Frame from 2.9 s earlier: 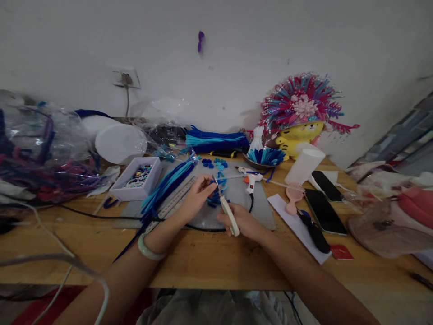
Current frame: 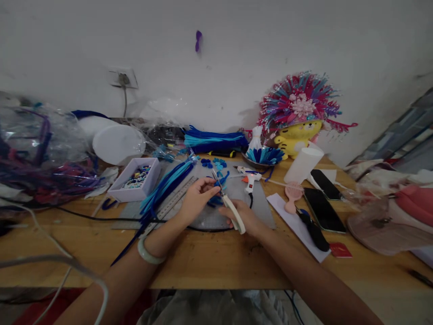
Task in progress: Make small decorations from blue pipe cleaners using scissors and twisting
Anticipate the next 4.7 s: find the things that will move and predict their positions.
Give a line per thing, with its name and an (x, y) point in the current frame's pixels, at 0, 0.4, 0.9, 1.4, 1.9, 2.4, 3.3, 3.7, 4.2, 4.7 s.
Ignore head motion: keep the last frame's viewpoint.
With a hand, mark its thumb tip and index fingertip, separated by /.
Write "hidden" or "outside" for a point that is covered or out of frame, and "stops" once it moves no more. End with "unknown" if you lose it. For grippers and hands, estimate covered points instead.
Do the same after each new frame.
white-handled scissors: (228, 203) (228, 203) (223, 209) (227, 215) stops
dark blue pipe cleaner flower: (216, 183) (215, 182) (201, 175) (199, 173) (204, 177) (207, 169) (208, 164) (205, 163) (201, 163) (201, 163)
loose bundle of dark and light blue pipe cleaners: (162, 190) (162, 190) (162, 190) (162, 190) (162, 190) (162, 190) (162, 190) (162, 190) (162, 190) (171, 188)
left hand: (220, 189)/(216, 183) (217, 185)/(213, 182) (205, 177)/(201, 171) (201, 175)/(198, 171) (205, 177)/(203, 175) (208, 169)/(207, 169) (205, 163)/(207, 163) (205, 163)/(214, 162) (197, 167)/(205, 161) (173, 173)/(173, 176)
right hand: (214, 209)/(221, 212) (215, 208)/(224, 216) (222, 215)/(229, 215) (230, 184)/(230, 185) (231, 181)/(230, 184) (230, 190)/(229, 191) (225, 179)/(224, 182) (224, 180)/(225, 183) (229, 184)/(230, 188) (227, 191)/(229, 195)

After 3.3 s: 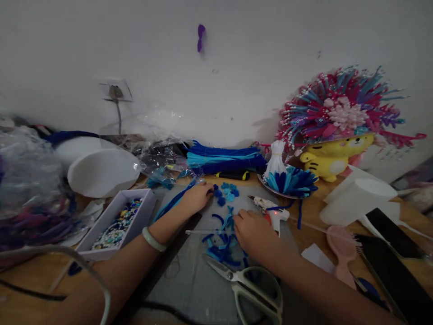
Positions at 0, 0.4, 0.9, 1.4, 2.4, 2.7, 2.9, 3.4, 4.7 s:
dark blue pipe cleaner flower: (215, 189) (211, 188) (206, 187) stops
loose bundle of dark and light blue pipe cleaners: (169, 206) (169, 206) (169, 206) (174, 208) (175, 204) (175, 204) (176, 206) (169, 205) (161, 222)
left hand: (210, 194)/(214, 193) (211, 196)/(223, 192) (200, 203)/(211, 192) (167, 217)/(168, 216) (172, 233)/(170, 226) (170, 237)/(169, 229) (171, 228)/(171, 225) (150, 232)/(156, 224) (161, 260)/(168, 251)
right hand: (238, 225)/(237, 227) (238, 227)/(239, 229) (244, 235)/(245, 239) (243, 253)/(245, 256) (231, 266)/(230, 257) (232, 265)/(230, 257) (232, 266)/(230, 257) (232, 265)/(230, 256) (293, 234)/(280, 220)

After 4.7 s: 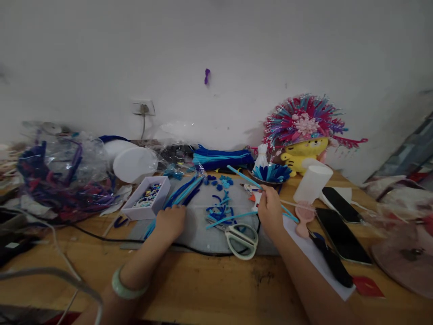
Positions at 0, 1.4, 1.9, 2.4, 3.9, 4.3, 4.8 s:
loose bundle of dark and light blue pipe cleaners: (174, 200) (179, 195) (170, 205) (162, 216) stops
light blue pipe cleaner: (261, 189) (275, 182) (306, 186) hidden (252, 196) (247, 201) (242, 206)
thin translucent stick: (206, 207) (206, 207) (206, 207) (206, 207) (206, 207) (214, 206) (230, 185)
left hand: (178, 215)/(181, 214) (189, 208)/(188, 211) (165, 205)/(165, 208) (195, 210)/(196, 207) (172, 200)/(173, 200) (207, 206)/(208, 207) (214, 198)/(215, 204)
right hand: (263, 194)/(256, 187) (278, 189)/(272, 184) (301, 185)/(295, 185) unknown

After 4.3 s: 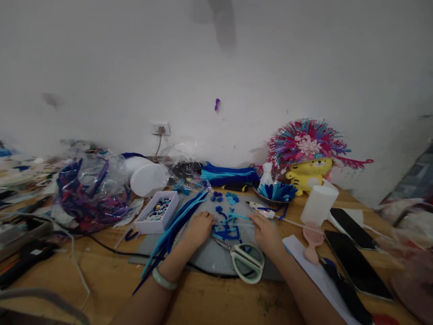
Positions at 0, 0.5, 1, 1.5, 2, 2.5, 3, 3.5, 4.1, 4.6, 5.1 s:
light blue pipe cleaner: (252, 219) (247, 224) (238, 229) (235, 229) (238, 229) (247, 218) (266, 262) (236, 233) (257, 218) (264, 258) (237, 230)
thin translucent stick: (219, 223) (236, 202) (242, 207) (250, 213) (257, 221) (250, 222) (251, 225) (251, 223) (250, 222) (250, 227) (253, 214)
left hand: (213, 222)/(214, 223) (220, 215)/(221, 221) unknown
right hand: (257, 225)/(244, 217) (243, 223)/(238, 224) (237, 230)/(234, 236) (235, 232)/(234, 242) (243, 229)/(235, 226) (240, 222)/(235, 235) (235, 235)/(237, 239) (239, 233)/(235, 239) (243, 224)/(238, 231) (236, 233)/(235, 237) (243, 233)/(237, 233)

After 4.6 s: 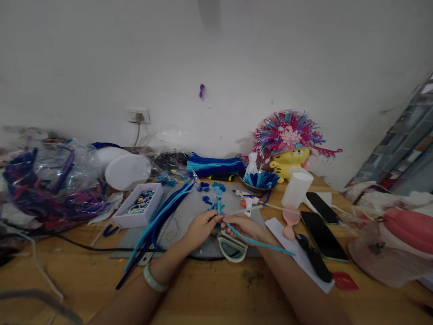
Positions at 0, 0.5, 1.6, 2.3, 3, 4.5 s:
light blue pipe cleaner: (248, 239) (223, 216) (238, 232) (221, 212) (219, 205) (226, 214)
thin translucent stick: (236, 213) (239, 200) (234, 205) (236, 198) (231, 200) (249, 214)
left hand: (220, 216)/(218, 226) (221, 212)/(218, 223) (217, 221)/(221, 218) (218, 211)/(219, 223) (219, 211)/(213, 224) (228, 222)/(229, 226)
right hand: (223, 219)/(222, 222) (229, 218)/(224, 219) (226, 207)/(220, 213) (225, 214)/(221, 218) (229, 207)/(226, 210) (230, 205)/(227, 208)

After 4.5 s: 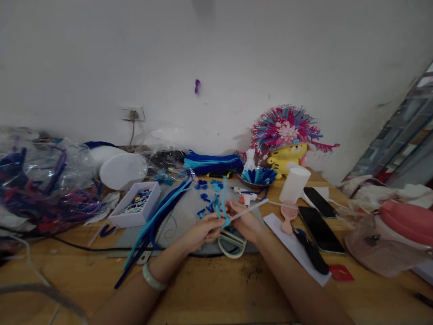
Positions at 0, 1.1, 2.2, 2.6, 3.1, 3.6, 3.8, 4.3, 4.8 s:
light blue pipe cleaner: (224, 211) (218, 208) (224, 208) (219, 211) (220, 207) (217, 209) (220, 210) (246, 194) (221, 211)
thin translucent stick: (246, 210) (231, 195) (234, 199) (237, 197) (233, 205) (236, 203) (236, 203) (201, 205) (187, 211)
left hand: (226, 219)/(227, 223) (217, 208)/(216, 213) (218, 213)/(221, 207) (217, 211)/(217, 216) (220, 213)/(218, 216) (220, 212)/(219, 219) (221, 213)/(219, 214) (190, 204)/(190, 207) (215, 218)/(220, 203)
right hand: (227, 202)/(224, 205) (223, 211)/(220, 216) (227, 204)/(224, 212) (224, 211)/(222, 215) (224, 210)/(222, 201) (220, 214)/(221, 208) (223, 209)/(225, 204) (252, 189)/(255, 188) (227, 203)/(225, 204)

